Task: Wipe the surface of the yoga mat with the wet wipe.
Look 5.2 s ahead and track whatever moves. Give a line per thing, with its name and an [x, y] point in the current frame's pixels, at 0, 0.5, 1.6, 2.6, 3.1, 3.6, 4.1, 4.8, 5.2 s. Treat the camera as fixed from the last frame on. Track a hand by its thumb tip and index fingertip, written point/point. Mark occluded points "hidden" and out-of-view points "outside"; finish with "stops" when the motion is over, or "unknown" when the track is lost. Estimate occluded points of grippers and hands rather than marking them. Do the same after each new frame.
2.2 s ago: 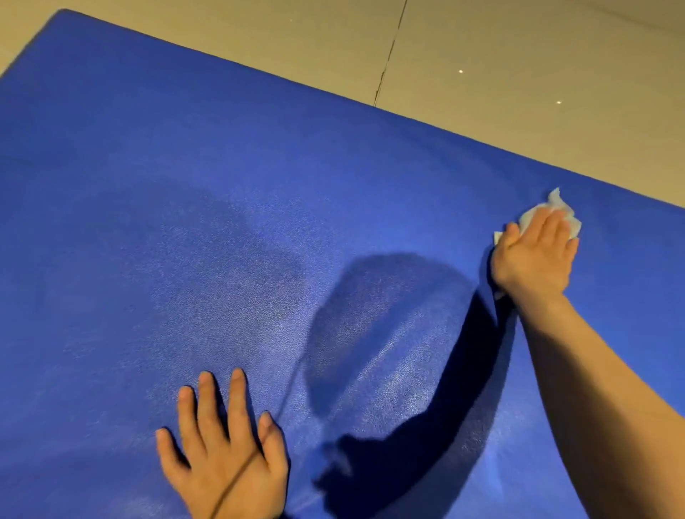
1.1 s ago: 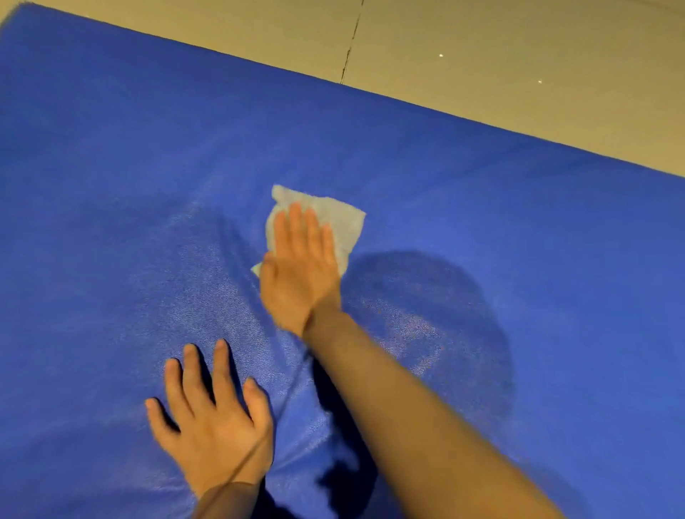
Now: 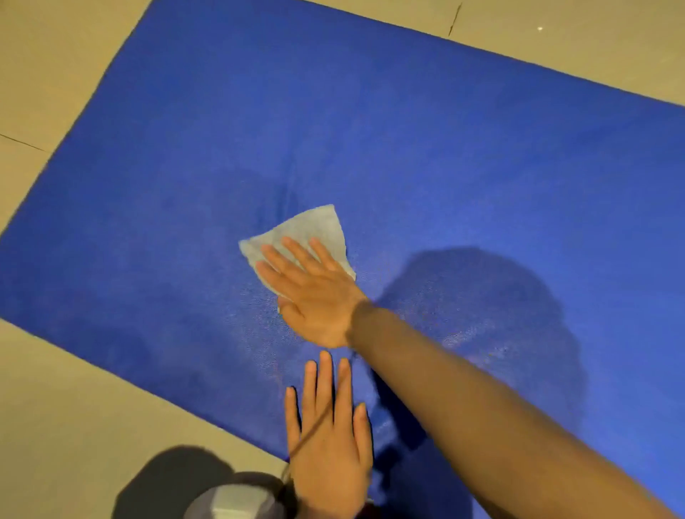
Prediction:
white wet wipe: [301, 248] [610, 282] [604, 349] [544, 354] [334, 415] [583, 437] [658, 339] [349, 428] outside
left hand: [356, 395]/[340, 356] [354, 427]/[348, 387] [313, 489]/[318, 444] [281, 478]/[273, 426] [273, 494]/[273, 421] [371, 457]/[354, 399] [410, 503]/[362, 392] [314, 457]/[294, 399] [391, 501]/[379, 456]
right hand: [281, 295]/[265, 262] [570, 280]/[597, 263] [545, 354]/[569, 325] [526, 368]/[545, 332] [318, 455]/[310, 409] [562, 476]/[569, 434] [616, 352]/[622, 320] [337, 494]/[325, 461] outside/[568, 513]

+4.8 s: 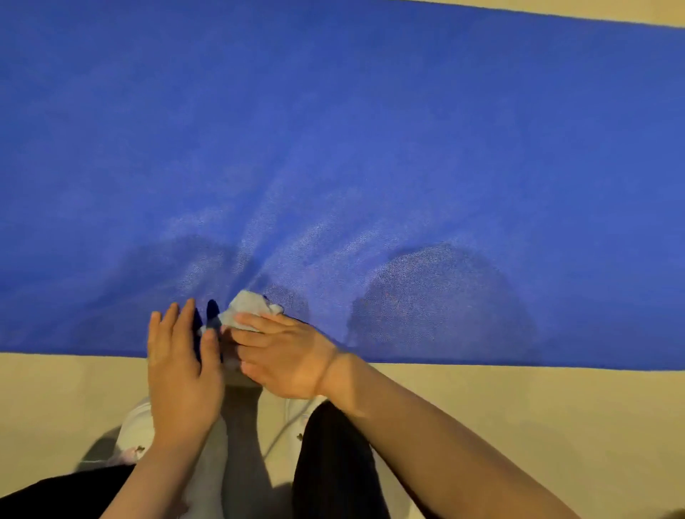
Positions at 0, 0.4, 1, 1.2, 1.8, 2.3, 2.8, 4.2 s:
white wet wipe: [245, 312] [440, 310] [429, 310] [434, 309] [441, 292] outside hidden hidden
left hand: [207, 329]/[188, 303] [286, 345]/[281, 329] [305, 381]/[313, 336] [311, 370]/[316, 325] [407, 293]/[400, 226] unknown
right hand: [242, 358]/[236, 347] [437, 339]/[427, 315] [386, 344]/[403, 290] [399, 364]/[415, 294] [436, 278]/[436, 311] outside unknown

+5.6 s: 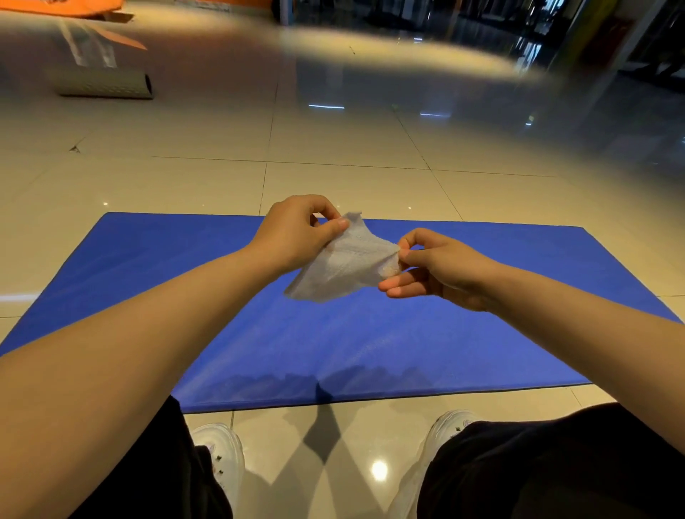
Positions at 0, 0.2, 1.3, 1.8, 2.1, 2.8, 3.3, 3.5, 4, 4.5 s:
white wet wipe: [345, 262] [352, 283] [413, 357] [411, 345] [422, 308] [323, 337] [336, 354] [412, 340] [309, 361] [379, 351]
blue yoga mat: [337, 297] [337, 297] [337, 297] [333, 290] [327, 269] [299, 282] [310, 296] stops
left hand: [345, 218]/[340, 226] [369, 220]/[361, 228] [348, 378]/[345, 373] [337, 381]/[340, 370] [351, 304]/[343, 308] [228, 361]/[232, 357] [269, 367]/[244, 350] [275, 368]/[245, 351] [280, 389]/[248, 350] [280, 392]/[247, 350]
right hand: [401, 255]/[396, 258] [405, 268]/[402, 266] [441, 379]/[435, 366] [385, 381]/[392, 349] [405, 313]/[408, 307] [287, 357]/[299, 343] [311, 367]/[314, 353] [387, 336]/[403, 325] [292, 391]/[286, 368] [352, 385]/[350, 364]

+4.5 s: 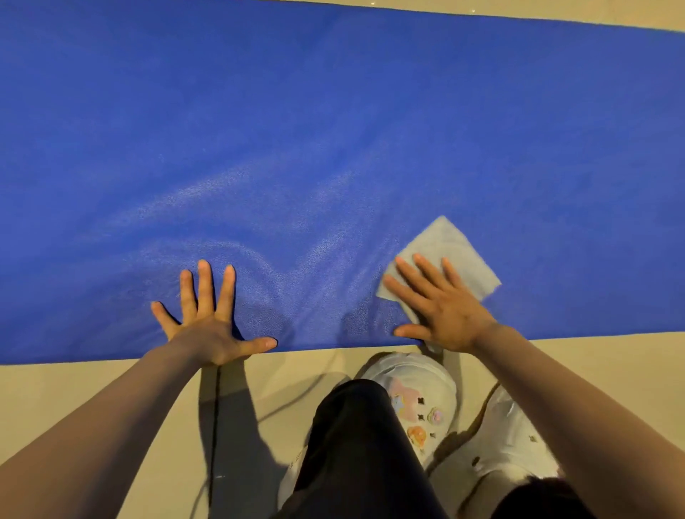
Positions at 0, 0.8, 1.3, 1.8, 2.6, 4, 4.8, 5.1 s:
white wet wipe: [439, 276] [403, 282] [423, 285] [341, 286] [330, 263] [331, 298] [386, 218] [478, 211]
left hand: [282, 341]/[228, 265] [283, 343]/[229, 266] [279, 344]/[230, 267] [284, 345]/[231, 267] [282, 339]/[228, 265] [306, 347]/[239, 260] [309, 345]/[231, 261] [311, 344]/[230, 260]
right hand: [391, 324]/[388, 284] [385, 335]/[366, 292] [402, 331]/[385, 289] [306, 332]/[293, 293] [281, 285]/[289, 251] [297, 292]/[310, 262] [358, 218]/[362, 191] [438, 199]/[465, 184]

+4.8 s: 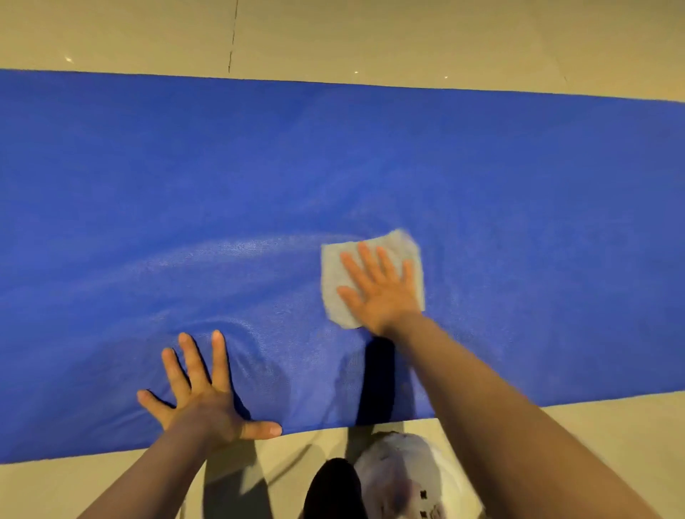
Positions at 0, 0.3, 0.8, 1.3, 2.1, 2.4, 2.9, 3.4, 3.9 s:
white wet wipe: [372, 278] [465, 268] [404, 228] [285, 290] [351, 337] [517, 357] [350, 379] [353, 348] [468, 248]
left hand: [292, 426]/[208, 333] [294, 425]/[206, 333] [293, 424]/[207, 332] [293, 423]/[204, 331] [293, 427]/[209, 328] [293, 430]/[211, 328] [294, 434]/[216, 329] [294, 430]/[214, 328] [265, 219]/[242, 203]
right hand: [343, 280]/[346, 251] [423, 257]/[449, 240] [369, 237]/[382, 205] [240, 320]/[235, 287] [308, 369]/[325, 330] [467, 353]/[498, 329] [309, 389]/[329, 342] [313, 370]/[305, 335] [440, 235]/[451, 214]

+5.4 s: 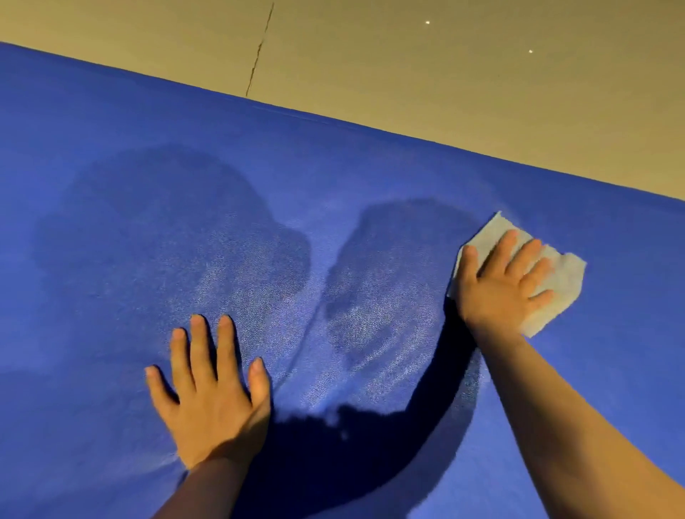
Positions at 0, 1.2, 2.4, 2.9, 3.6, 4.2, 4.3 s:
white wet wipe: [519, 274] [470, 191] [363, 205] [403, 216] [406, 281] [327, 309] [322, 303]
left hand: [248, 361]/[212, 322] [251, 361]/[216, 320] [250, 362]/[216, 321] [251, 360]/[217, 320] [251, 362]/[217, 320] [250, 361]/[222, 318] [261, 362]/[241, 316]
right hand: [473, 249]/[514, 231] [445, 180]/[460, 147] [305, 217]/[317, 175] [392, 241]/[393, 194] [413, 283]/[410, 290] [356, 307]/[356, 296] [324, 324]/[338, 295]

